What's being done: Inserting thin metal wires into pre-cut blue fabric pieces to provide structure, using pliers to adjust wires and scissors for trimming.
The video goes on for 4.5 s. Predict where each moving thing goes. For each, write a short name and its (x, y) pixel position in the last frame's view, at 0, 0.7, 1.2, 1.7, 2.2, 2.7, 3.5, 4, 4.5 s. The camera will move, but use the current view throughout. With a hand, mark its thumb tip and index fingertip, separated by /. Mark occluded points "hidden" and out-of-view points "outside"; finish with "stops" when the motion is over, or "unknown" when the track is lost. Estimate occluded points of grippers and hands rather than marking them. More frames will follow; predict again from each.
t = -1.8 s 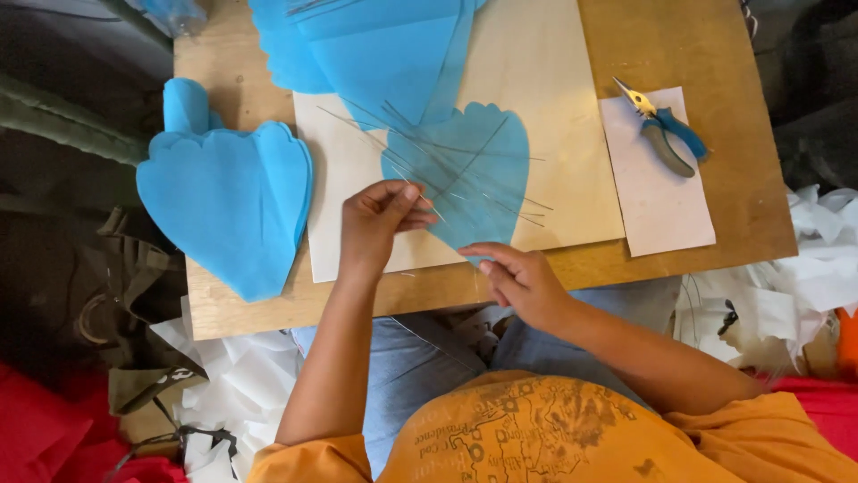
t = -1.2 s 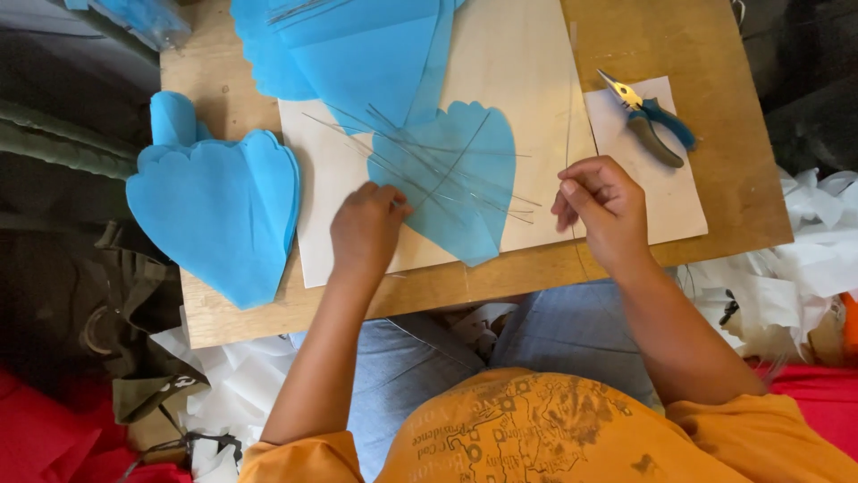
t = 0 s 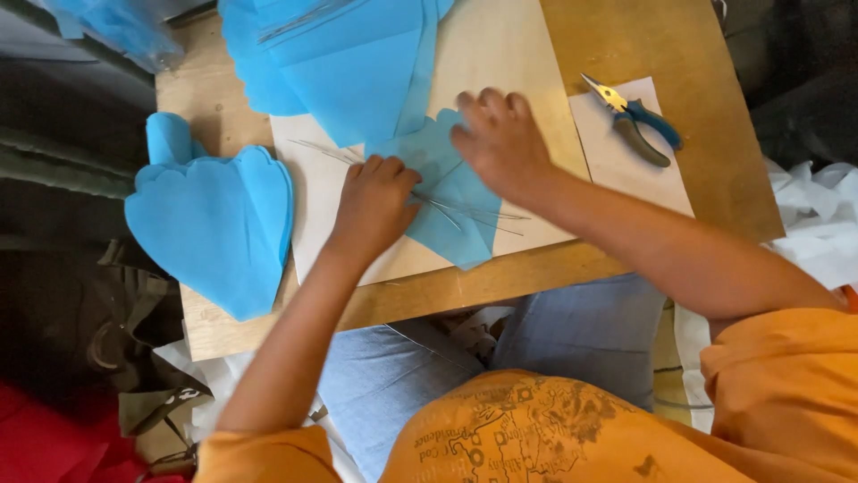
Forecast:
bunch of thin cut metal wires: (418, 196) (420, 182) (501, 103) (474, 135) (409, 180) (399, 179) (425, 218) (427, 217) (367, 233)
left hand: (408, 206)/(414, 183) (417, 257)/(410, 236) (409, 228)/(398, 198) (402, 226)/(401, 202) (431, 195)/(450, 197) (419, 197)/(441, 189) (427, 241)/(442, 234) (429, 233)/(444, 236) (374, 250)/(392, 253)
right hand: (473, 135)/(466, 132) (423, 183)/(426, 177) (480, 100)/(497, 122) (442, 134)/(462, 177) (412, 231)/(430, 244) (497, 222)/(441, 238) (441, 216)/(446, 208) (442, 205)/(444, 206) (530, 29)/(536, 37)

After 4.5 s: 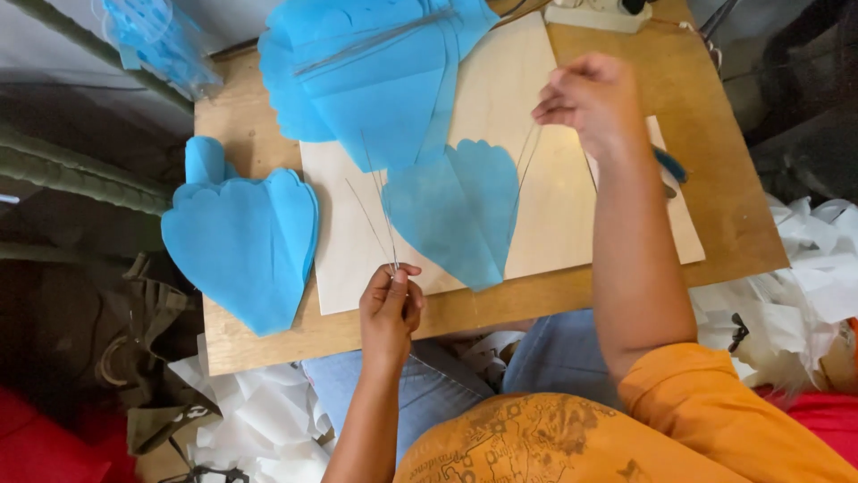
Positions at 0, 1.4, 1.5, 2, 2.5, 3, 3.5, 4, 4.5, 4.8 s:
bunch of thin cut metal wires: (394, 255) (448, 253) (448, 253) (435, 256) (514, 185) (514, 185) (514, 185) (521, 189) (456, 202) (447, 210)
left hand: (400, 272)/(417, 275) (447, 265)/(466, 257) (447, 264)/(466, 256) (436, 263)/(455, 259) (451, 269)/(471, 263) (456, 263)/(471, 259) (476, 225)/(492, 217) (456, 224)/(468, 219) (434, 244)/(444, 242) (441, 240)/(456, 231)
right hand: (550, 75)/(555, 82) (454, 246)/(454, 244) (453, 247)/(453, 242) (511, 176)/(514, 171) (496, 187)/(495, 188) (518, 149)/(520, 152) (508, 174)/(508, 179) (528, 193)/(535, 195) (477, 209)/(480, 180) outside

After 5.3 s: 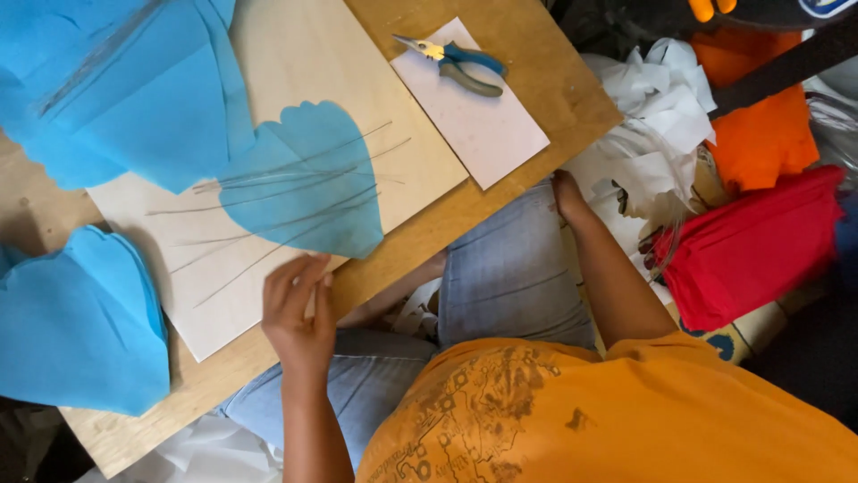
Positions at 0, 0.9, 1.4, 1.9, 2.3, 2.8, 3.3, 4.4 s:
long thin metal wire strand: hidden (644, 80) (418, 203) (387, 246) (362, 246) (367, 264) (366, 260) (328, 268)
left hand: (318, 274)/(326, 260) (348, 272)/(360, 259) (371, 222)/(359, 185) (353, 237)/(361, 237) (315, 251)/(326, 249) (336, 252)/(344, 251) (354, 259)/(357, 260) (269, 265)/(263, 248)
right hand: (548, 173)/(540, 184) (649, 94)/(630, 113) (529, 226)/(551, 241) (410, 243)/(399, 244) (390, 240)/(378, 243) (403, 263)/(392, 272) (383, 266)/(363, 260) (358, 265)/(339, 266)

